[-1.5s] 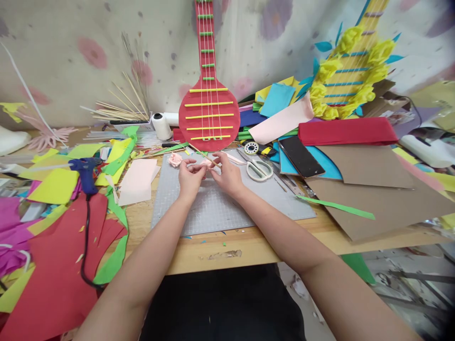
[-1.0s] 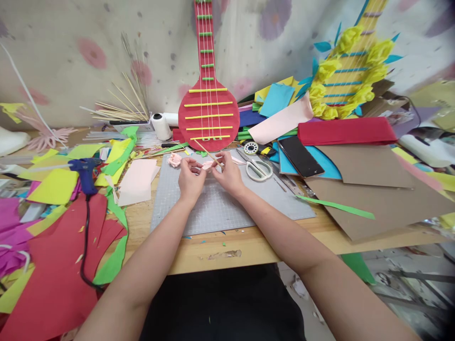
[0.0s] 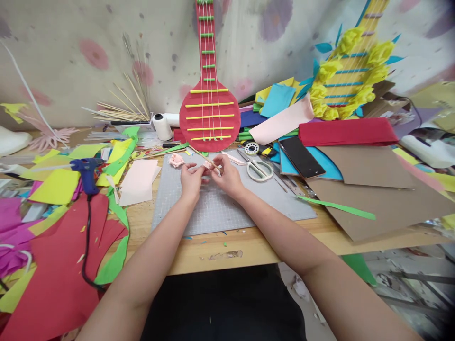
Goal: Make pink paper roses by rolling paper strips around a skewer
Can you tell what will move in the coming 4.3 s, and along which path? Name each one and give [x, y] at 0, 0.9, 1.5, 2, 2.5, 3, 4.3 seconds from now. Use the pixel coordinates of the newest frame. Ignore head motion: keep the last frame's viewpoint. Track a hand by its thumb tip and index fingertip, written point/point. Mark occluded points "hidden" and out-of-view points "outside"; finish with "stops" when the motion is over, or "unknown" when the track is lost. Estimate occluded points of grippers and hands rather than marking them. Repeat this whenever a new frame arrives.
pink paper rose: [209, 164] [206, 160] [214, 161] [212, 160] [197, 155] [198, 156] [201, 158]
wooden skewer: [203, 157] [223, 153] [217, 157] [218, 155] [218, 154] [205, 172] [211, 171]
left hand: [205, 166]/[195, 165] [201, 167]/[189, 167] [209, 169]/[199, 165] [207, 170]/[201, 163] [196, 165]/[187, 165] [195, 165]/[186, 164] [201, 169]/[188, 165]
right hand: [212, 171]/[213, 161] [221, 164]/[227, 156] [215, 162]/[219, 162] [217, 159]/[221, 161] [221, 160]/[223, 164] [214, 175]/[214, 179] [217, 171]/[219, 178]

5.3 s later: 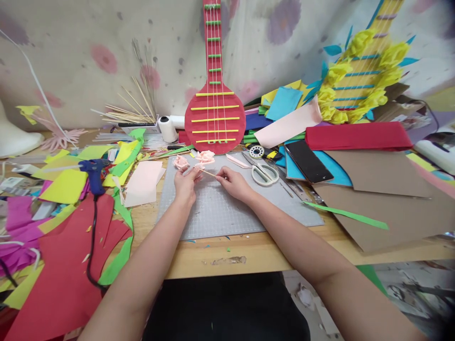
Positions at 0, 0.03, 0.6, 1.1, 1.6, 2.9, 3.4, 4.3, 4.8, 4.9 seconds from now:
wooden skewer: [213, 174] [212, 174] [212, 177] [211, 176] [212, 176] [221, 181] [228, 187] [218, 175] stops
right hand: [215, 177]/[218, 180] [215, 177]/[218, 180] [215, 177]/[215, 184] [214, 178]/[215, 182] [216, 176]/[216, 184] [215, 171]/[220, 163] [217, 169]/[220, 166] [216, 175]/[220, 181] stops

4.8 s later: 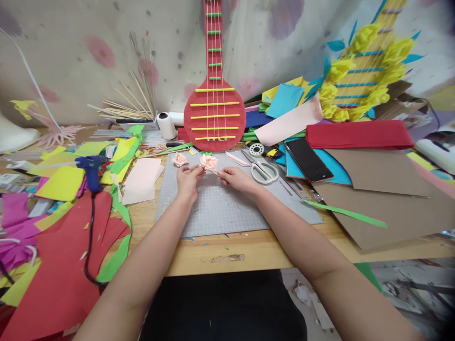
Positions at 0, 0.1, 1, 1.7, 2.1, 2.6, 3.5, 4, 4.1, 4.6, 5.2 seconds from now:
pink paper rose: [209, 163] [208, 162] [204, 163] [204, 165] [205, 164] [205, 166] [203, 166] [202, 165] [202, 165] [201, 165] [198, 175]
wooden skewer: [218, 173] [217, 173] [216, 172] [216, 173] [216, 173] [217, 173] [215, 174] [214, 174] [214, 173] [211, 173] [216, 183]
left hand: [202, 167]/[188, 168] [200, 166]/[186, 168] [200, 166]/[187, 167] [201, 167]/[187, 168] [202, 170]/[189, 167] [202, 169]/[187, 167] [201, 169]/[187, 168] [201, 171]/[184, 169] [201, 171]/[185, 168] [196, 162]/[196, 162] [184, 163]/[178, 165]
right hand: [217, 173]/[220, 181] [218, 173]/[220, 179] [219, 172]/[218, 178] [219, 173]/[219, 179] [219, 173]/[219, 180] [219, 173]/[219, 180] [218, 173]/[219, 180] [215, 174]/[216, 179] [215, 174]/[216, 178] [214, 174]/[217, 176] [224, 186]/[227, 184]

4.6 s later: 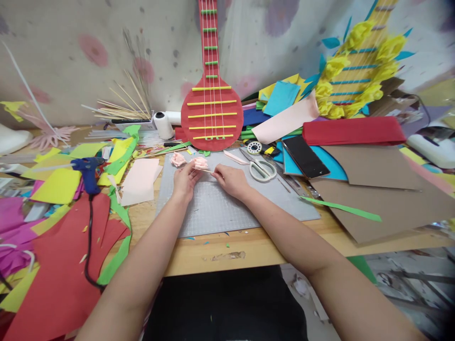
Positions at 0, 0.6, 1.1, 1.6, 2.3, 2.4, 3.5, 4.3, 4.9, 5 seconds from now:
pink paper rose: [200, 164] [197, 175] [199, 176] [196, 154] stops
wooden skewer: [210, 172] [217, 182] [228, 175] [234, 165] [235, 165] [233, 166] hidden [242, 172] stops
pale pink paper sheet: [139, 183] [139, 183] [139, 183] [139, 183] [149, 179] [146, 179] [208, 169] [209, 174] stops
left hand: [194, 162]/[195, 162] [182, 162]/[177, 165] [207, 187]/[197, 160] [202, 163]/[194, 141] [156, 166]/[146, 154] [156, 175]/[142, 165] [200, 173]/[202, 163] [200, 176]/[193, 164] [198, 174]/[188, 163] [198, 174]/[188, 163]
right hand: [213, 174]/[215, 175] [223, 185]/[226, 183] [233, 179]/[235, 179] [231, 173]/[234, 175] [233, 168]/[233, 167] [234, 168]/[233, 165] [229, 171]/[228, 154] [223, 173]/[225, 166] [221, 169]/[223, 165] [221, 170]/[223, 166]

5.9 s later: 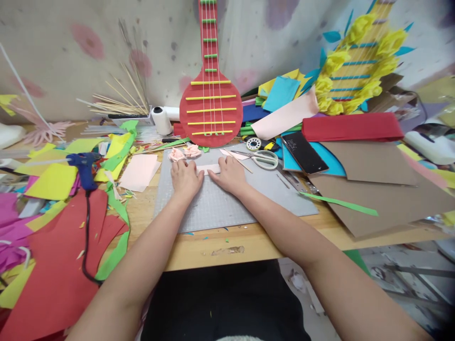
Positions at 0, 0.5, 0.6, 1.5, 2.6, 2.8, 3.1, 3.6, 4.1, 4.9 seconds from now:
left hand: [202, 172]/[196, 169] [205, 175]/[195, 170] [205, 174]/[195, 171] [199, 176]/[198, 165] [201, 172]/[201, 166] [211, 177]/[212, 175] [204, 172]/[205, 167] [203, 178]/[210, 168] [199, 179]/[203, 154] [202, 177]/[200, 155]
right hand: [209, 171]/[219, 164] [228, 169]/[225, 164] [224, 167]/[221, 163] [216, 172]/[210, 163] [219, 170]/[216, 175] [224, 167]/[216, 169] [225, 171]/[219, 175] [218, 177]/[210, 168] [215, 175]/[210, 170] [212, 172]/[214, 173]

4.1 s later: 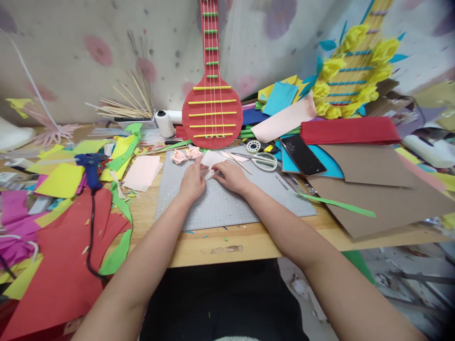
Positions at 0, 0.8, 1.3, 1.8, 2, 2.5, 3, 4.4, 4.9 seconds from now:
pale pink paper sheet: [210, 162] [209, 164] [209, 164] [211, 165] [211, 165] [212, 167] [212, 166] [213, 176] [212, 171]
left hand: [200, 180]/[204, 155] [202, 178]/[201, 156] [200, 178]/[202, 159] [208, 174]/[209, 172] [208, 174]/[210, 174] [209, 174]/[209, 175] [202, 177]/[209, 175] [203, 180]/[210, 169] [201, 183]/[212, 167]
right hand: [215, 176]/[211, 171] [212, 173]/[214, 174] [213, 173]/[216, 175] [213, 172]/[217, 174] [214, 172]/[215, 170] [223, 173]/[217, 169] [217, 173]/[216, 169] [225, 174]/[217, 171] [211, 181]/[213, 175]

